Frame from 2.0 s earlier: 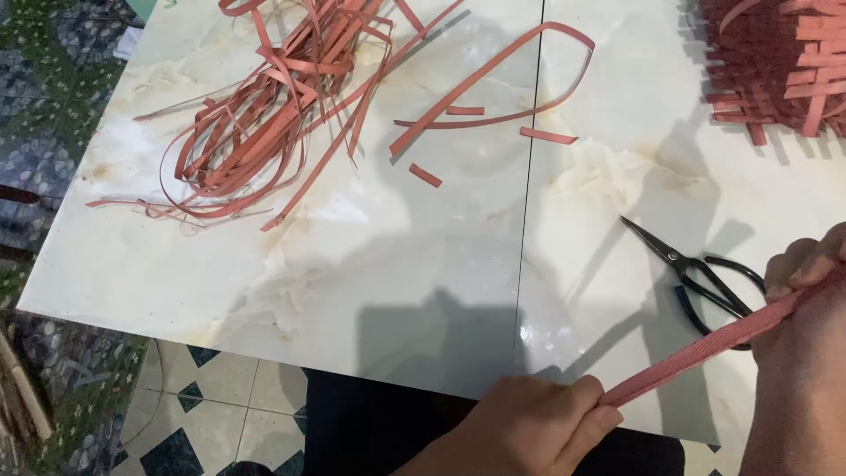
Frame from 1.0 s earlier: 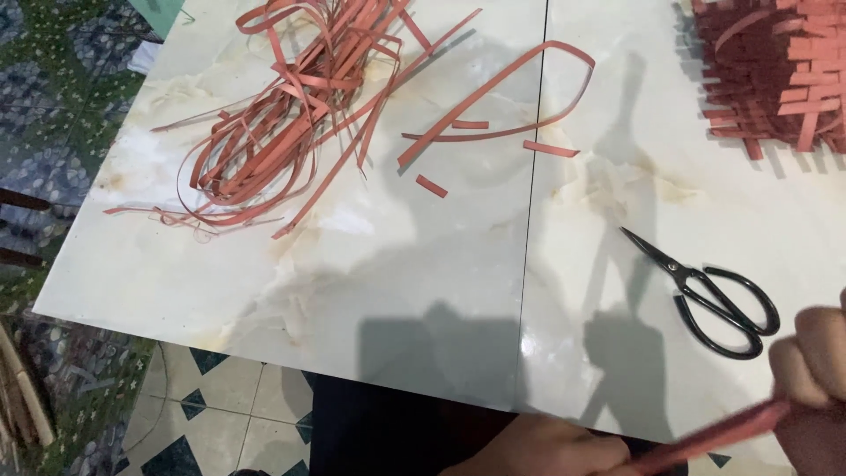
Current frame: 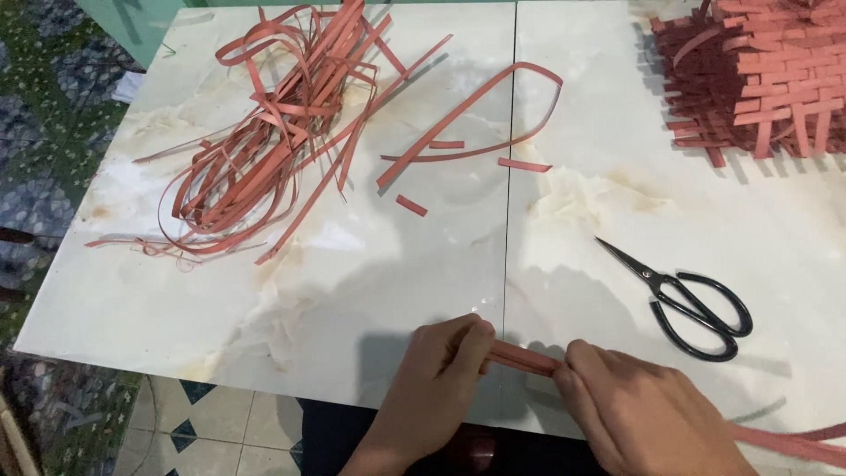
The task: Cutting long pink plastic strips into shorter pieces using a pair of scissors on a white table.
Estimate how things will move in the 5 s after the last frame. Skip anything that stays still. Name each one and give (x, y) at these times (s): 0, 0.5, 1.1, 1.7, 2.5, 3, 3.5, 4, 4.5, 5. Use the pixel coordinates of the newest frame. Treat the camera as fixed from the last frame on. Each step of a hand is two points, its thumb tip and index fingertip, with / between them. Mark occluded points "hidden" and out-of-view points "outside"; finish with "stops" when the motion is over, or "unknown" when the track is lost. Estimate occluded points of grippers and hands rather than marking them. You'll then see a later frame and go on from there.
bunch of cut pink strips: (549, 366) (613, 353) (596, 361) (614, 371) (629, 360) (636, 354) (635, 355) (581, 364) (612, 363) (649, 361)
left hand: (489, 321)/(473, 375) (476, 316)/(479, 331) (528, 376)/(525, 335) (540, 374)/(527, 367) (516, 356)/(505, 353) (511, 356)/(499, 357) (522, 358)/(503, 362) (574, 373)/(550, 366) (551, 370)/(541, 362) (536, 366)/(517, 373)
right hand: (563, 378)/(589, 395) (643, 361)/(667, 382) (624, 371)/(649, 390) (650, 385)/(668, 399) (685, 382)/(692, 384) (705, 369)/(729, 381) (700, 352)/(750, 389) (600, 352)/(618, 376) (630, 342)/(664, 378) (710, 321)/(741, 378)

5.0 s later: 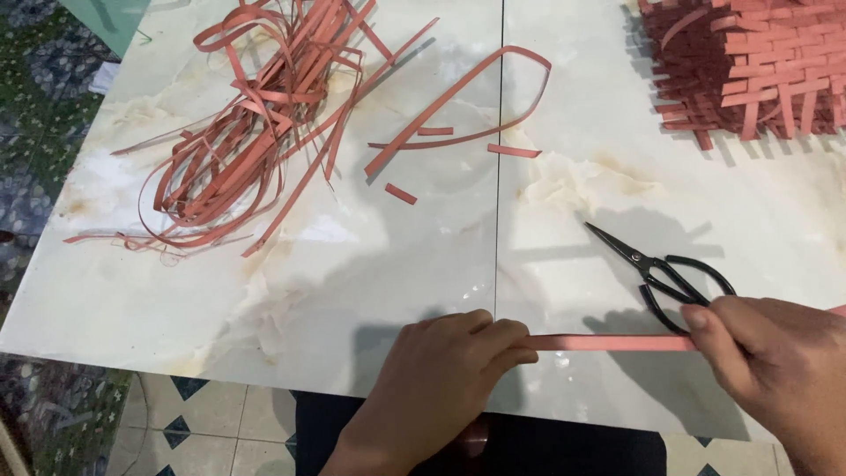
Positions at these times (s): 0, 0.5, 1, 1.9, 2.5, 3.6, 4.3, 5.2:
bunch of cut pink strips: (641, 342) (648, 339) (656, 331) (637, 334) (712, 229) (712, 220) (719, 213) (697, 230)
left hand: (529, 351)/(511, 358) (522, 348)/(501, 355) (529, 344)/(509, 347) (560, 344)/(540, 347) (529, 281)/(515, 211) (500, 319)/(487, 266) stops
right hand: (701, 302)/(731, 356) (741, 299)/(774, 363) (740, 288)/(771, 355) (671, 325)/(720, 361) (764, 254)/(770, 282) (732, 271)/(772, 230) (794, 238)/(789, 241) (708, 259)/(713, 236)

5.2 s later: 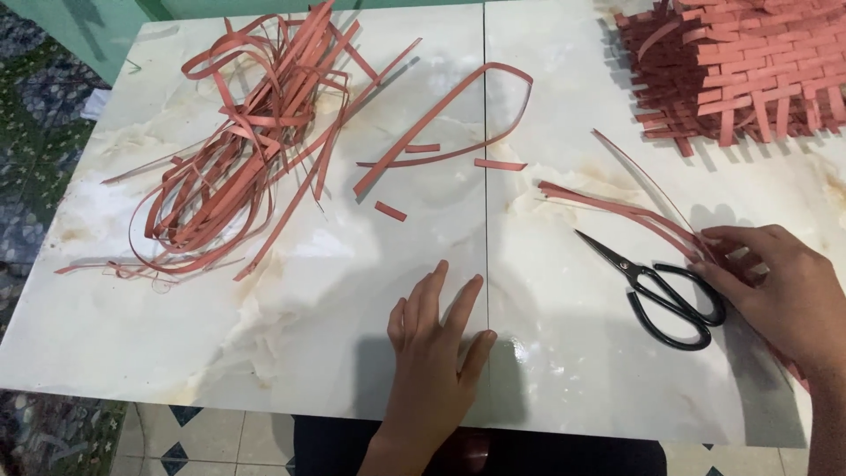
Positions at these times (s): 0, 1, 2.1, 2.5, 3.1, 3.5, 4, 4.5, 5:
long bent pink strip: (506, 69) (506, 69) (506, 69) (506, 69) (506, 69) (525, 5) (534, 374) (520, 342) (582, 374)
left hand: (489, 333)/(480, 285) (489, 329)/(479, 282) (490, 331)/(479, 285) (485, 330)/(477, 286) (374, 173)/(365, 159) (356, 169)/(363, 181) (218, 251)/(230, 268) (369, 272)/(381, 262) (496, 423)/(498, 428)
right hand: (695, 265)/(699, 242) (756, 245)/(751, 238) (704, 251)/(705, 239) (708, 247)/(715, 238) (622, 299)/(616, 295) (557, 327)/(548, 329) (707, 369)/(629, 299) (543, 359)/(514, 355) (597, 320)/(585, 291)

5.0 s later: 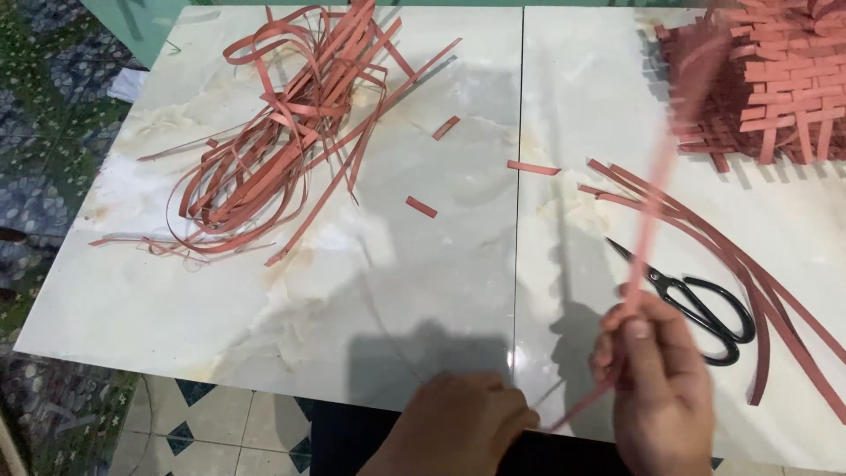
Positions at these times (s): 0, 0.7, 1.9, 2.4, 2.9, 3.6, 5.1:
long bent pink strip: (608, 381) (538, 369) (596, 357) (603, 371) (567, 326) (537, 346) (519, 346)
single cut pink strip: hidden hidden (753, 266) (764, 252) (577, 313) (539, 340) (514, 347)
left hand: (522, 422)/(522, 427) (541, 365)/(513, 390) (544, 315)/(568, 317) (575, 325)/(587, 307) (567, 340)/(580, 325) (543, 288)/(503, 336) (497, 214)/(503, 209)
right hand: (633, 327)/(620, 298) (628, 339)/(630, 327) (748, 278)/(757, 280) (771, 271)/(770, 280) (580, 341)/(583, 371) (543, 390)/(537, 405) unknown

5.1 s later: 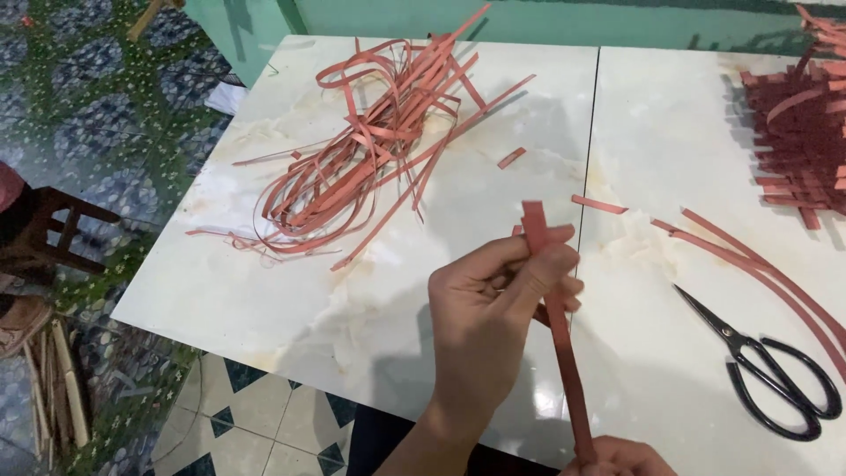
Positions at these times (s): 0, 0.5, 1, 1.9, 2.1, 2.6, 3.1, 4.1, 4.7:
long bent pink strip: (571, 383) (565, 382) (562, 260) (413, 352) (410, 352) (406, 350) (400, 345) (390, 349) (383, 358)
single cut pink strip: (571, 383) (565, 382) (562, 260) (407, 363) (404, 363) (403, 362) (402, 358) (406, 351) (409, 357)
black scissors: (743, 345) (743, 345) (743, 345) (651, 408) (651, 408) (648, 402) (643, 403) (637, 398) (678, 380)
left hand: (566, 251)/(570, 246) (574, 251)/(561, 277) (550, 287)/(565, 334) (584, 350)/(544, 377) (590, 353)/(532, 372) (589, 352)/(551, 390) (582, 350)/(548, 383) (577, 349)/(555, 379) (579, 341)/(550, 352)

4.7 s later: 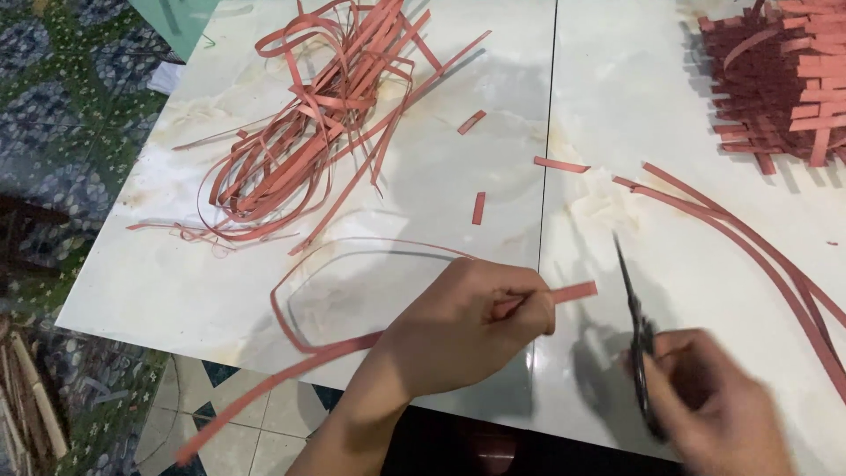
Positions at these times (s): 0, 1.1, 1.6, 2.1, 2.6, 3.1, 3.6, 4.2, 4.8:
long bent pink strip: (330, 348) (363, 372) (373, 383) (435, 372) (605, 315) (600, 365) (600, 351) (631, 348) (625, 323)
single cut pink strip: (360, 344) (387, 373) (397, 389) (670, 313) (662, 280) (676, 307) (667, 291) (693, 154) (673, 151)
black scissors: (642, 337) (669, 303) stops
left hand: (537, 310)/(507, 324) (619, 328)/(617, 372) (622, 339)/(631, 376) (608, 337)/(614, 380) (573, 332)/(583, 367) (557, 387)/(568, 440) (567, 378)/(583, 423) (624, 365)/(636, 411) (618, 343)/(638, 384)
right hand: (635, 360)/(649, 373) (689, 326)/(658, 308) (698, 328)/(684, 342) (763, 280)/(738, 291) (750, 216)/(696, 211) (817, 194)/(785, 155) (800, 140)/(747, 128) (677, 170)/(633, 197) (661, 169)/(617, 151)

